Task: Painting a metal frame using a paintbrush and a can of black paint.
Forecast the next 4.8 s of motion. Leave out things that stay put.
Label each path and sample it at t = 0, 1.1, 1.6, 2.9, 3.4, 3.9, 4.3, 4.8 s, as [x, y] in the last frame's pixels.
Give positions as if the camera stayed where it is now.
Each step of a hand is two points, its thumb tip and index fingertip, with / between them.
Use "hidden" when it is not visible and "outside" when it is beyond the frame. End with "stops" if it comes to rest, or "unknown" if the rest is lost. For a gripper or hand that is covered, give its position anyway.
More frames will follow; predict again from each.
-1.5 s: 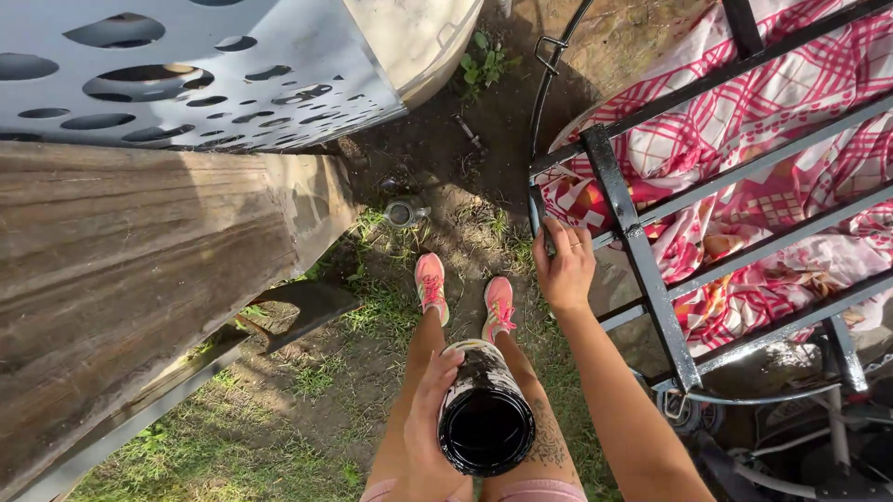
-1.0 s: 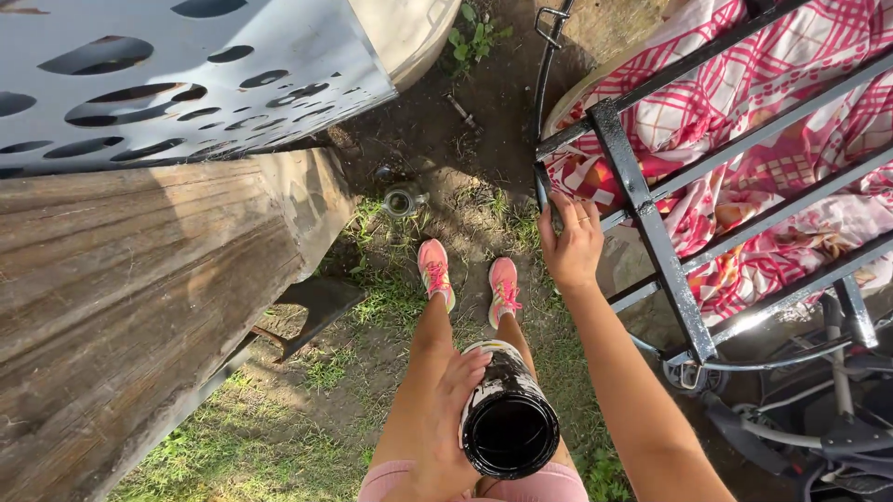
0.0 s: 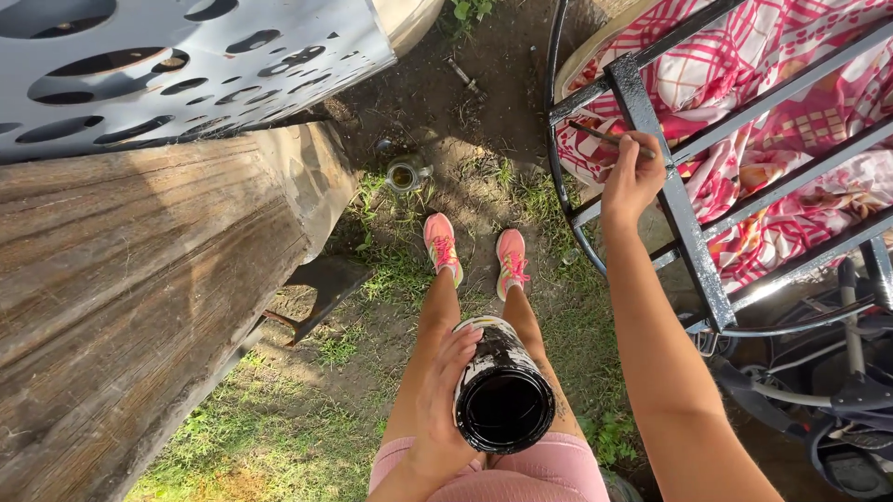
can of black paint: [501, 388] [527, 376] [532, 370] [529, 365] stops
small paintbrush: [608, 138] [601, 211] [576, 193] [587, 219] [572, 191] [563, 244] [617, 201] [599, 228]
left hand: [494, 398]/[474, 350] [518, 388]/[503, 338] [526, 389]/[506, 333] [528, 387]/[502, 326] [523, 380]/[504, 324] [517, 375]/[495, 322] [518, 382]/[498, 325] [522, 385]/[498, 327]
right hand: [628, 139]/[618, 141] [597, 207]/[595, 205] [580, 191]/[575, 185] [591, 215]/[589, 214] [568, 192]/[569, 182] [553, 241]/[559, 232] [629, 192]/[614, 203] [600, 218]/[596, 221]

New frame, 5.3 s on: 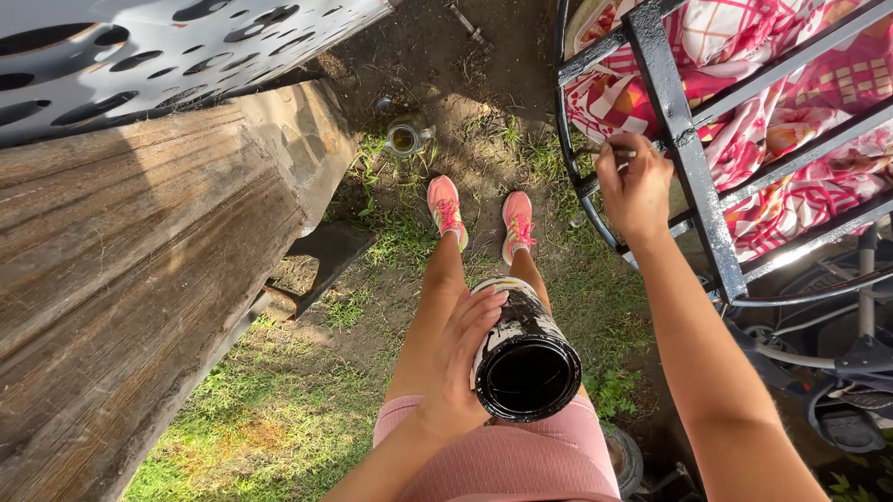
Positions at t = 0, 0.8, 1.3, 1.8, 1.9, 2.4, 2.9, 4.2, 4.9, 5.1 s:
can of black paint: [523, 351] [501, 363] [487, 376] [503, 392] [512, 393] [589, 410] [667, 393] [656, 382] [577, 398] [569, 401]
small paintbrush: [610, 153] [597, 166] [558, 174] [592, 187] [588, 204] [594, 238] [835, 456] [786, 340] [618, 229] [617, 227]
left hand: [517, 369]/[495, 314] [497, 379]/[472, 327] [483, 398]/[460, 343] [496, 408]/[473, 359] [505, 410]/[481, 362] [580, 418]/[557, 379] [667, 396]/[638, 367] [656, 380]/[617, 365] [585, 394]/[534, 386] [579, 396]/[526, 389]
right hand: [607, 148]/[605, 147] [589, 155]/[593, 154] [544, 192]/[554, 176] [596, 187]/[596, 185] [586, 204]/[587, 199] [585, 236]/[584, 227] [871, 483]/[850, 446] [826, 332]/[811, 339] [615, 229]/[612, 222] [618, 229]/[614, 224]

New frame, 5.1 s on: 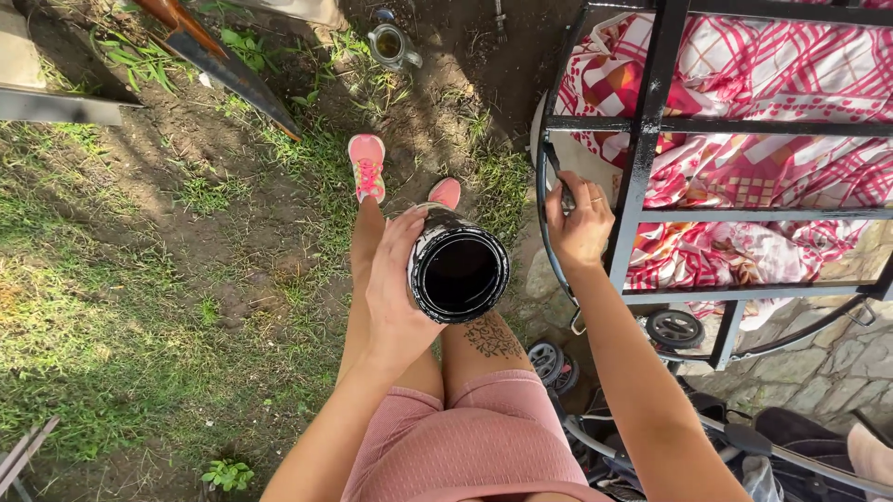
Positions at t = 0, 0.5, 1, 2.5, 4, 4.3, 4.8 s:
small paintbrush: [560, 179] [558, 174] [576, 203] [565, 181] [561, 199] [578, 206] [568, 211]
right hand: [559, 181]/[559, 174] [557, 176]/[556, 168] [573, 194]/[572, 195] [565, 174]/[566, 174] [564, 209]/[562, 201] [581, 197]/[576, 200] [568, 205]/[566, 202]

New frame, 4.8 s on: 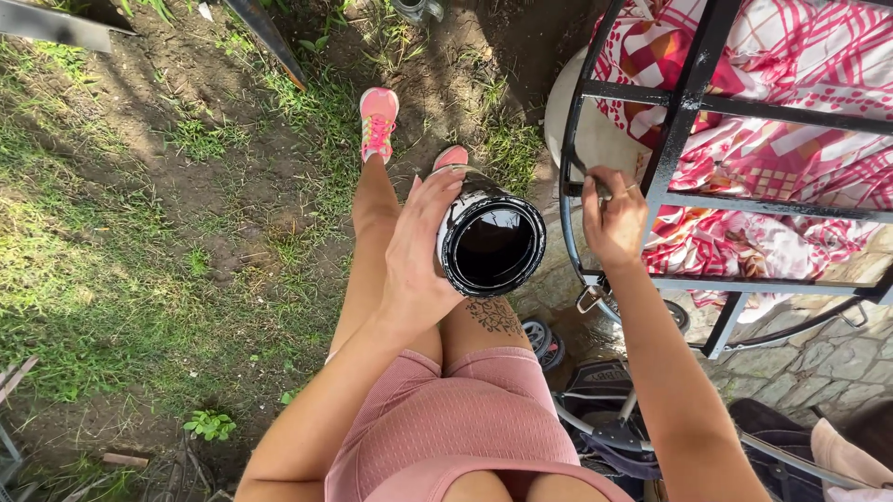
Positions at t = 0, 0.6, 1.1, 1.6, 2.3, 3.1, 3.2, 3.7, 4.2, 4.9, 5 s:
can of black paint: [487, 236] [477, 227] [477, 221] [489, 222] [416, 229] [317, 241] [308, 245] [306, 244] [315, 244] [296, 240] [294, 239]
small paintbrush: [592, 183] [621, 129] [626, 118] [583, 123] [535, 131] [547, 162] [549, 148] [562, 185] [580, 133] [542, 127] [542, 130]
left hand: [498, 241]/[460, 185] [483, 231]/[443, 179] [485, 225]/[443, 173] [493, 225]/[458, 173] [417, 226]/[383, 181] [325, 245]/[284, 191] [315, 248]/[273, 191] [315, 249]/[271, 185] [305, 249]/[282, 194] [290, 249]/[260, 191] [289, 250]/[259, 194]
right hand: [594, 177]/[591, 173] [642, 128]/[628, 130] [649, 114]/[629, 119] [588, 120]/[589, 114] [518, 166]/[516, 159] [520, 189]/[528, 183] [525, 167]/[534, 160] [551, 173]/[557, 170] [570, 139]/[580, 144] [533, 138]/[557, 138] [533, 143]/[559, 143]

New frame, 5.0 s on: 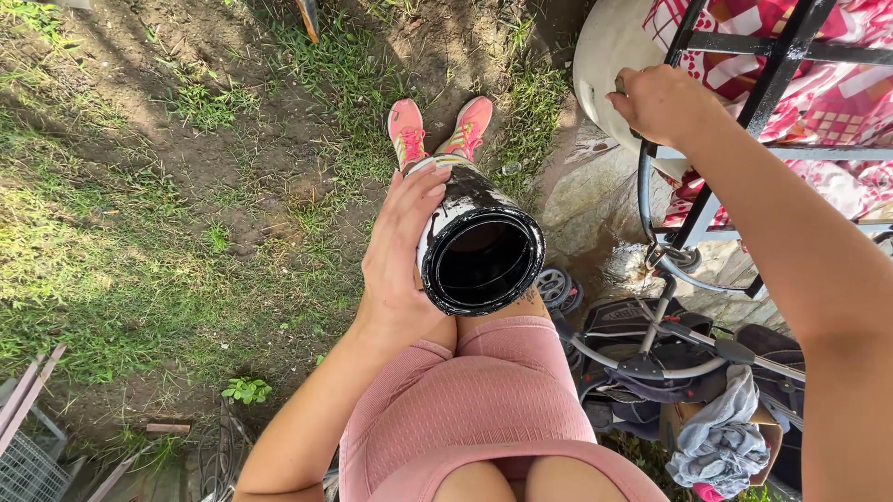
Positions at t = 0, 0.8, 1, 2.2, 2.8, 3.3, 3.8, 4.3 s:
can of black paint: [477, 241] [486, 243] [492, 245] [585, 288] [804, 498] outside outside [808, 486]
small paintbrush: [622, 84] [696, 84] [687, 106] [839, 386] outside outside outside outside
left hand: [467, 251]/[441, 197] [477, 259]/[450, 199] [484, 264]/[459, 200] [609, 325]/[579, 252] [768, 497]/[850, 496] outside [767, 486]/outside [763, 475]/[869, 492]
right hand: [614, 99]/[639, 97] [699, 78]/[699, 79] [691, 105]/[692, 105] [852, 399]/[843, 391] outside outside outside outside

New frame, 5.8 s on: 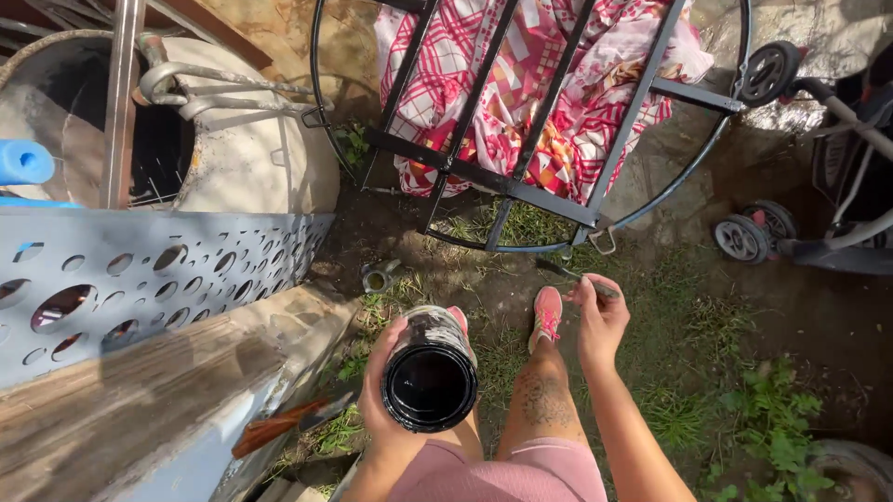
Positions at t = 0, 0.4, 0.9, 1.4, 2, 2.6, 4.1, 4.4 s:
can of black paint: [428, 374] [468, 354] [461, 374] [464, 364] [459, 363] [458, 357] [471, 361] [463, 362]
small paintbrush: [578, 279] [544, 266] [530, 258] [524, 259] [530, 264] [543, 264] [496, 285] [494, 274]
left hand: [447, 385]/[393, 338] [441, 356]/[440, 330] [431, 366]/[434, 343] [434, 366]/[438, 341] [436, 366]/[433, 340] [441, 365]/[433, 335] [482, 392]/[443, 334] [486, 398]/[436, 337]
right hand: [588, 280]/[584, 279] [553, 267]/[551, 267] [535, 259]/[535, 258] [530, 263]/[529, 261] [526, 271]/[530, 263] [538, 272]/[543, 265] [493, 287]/[498, 286] [493, 282]/[500, 287]

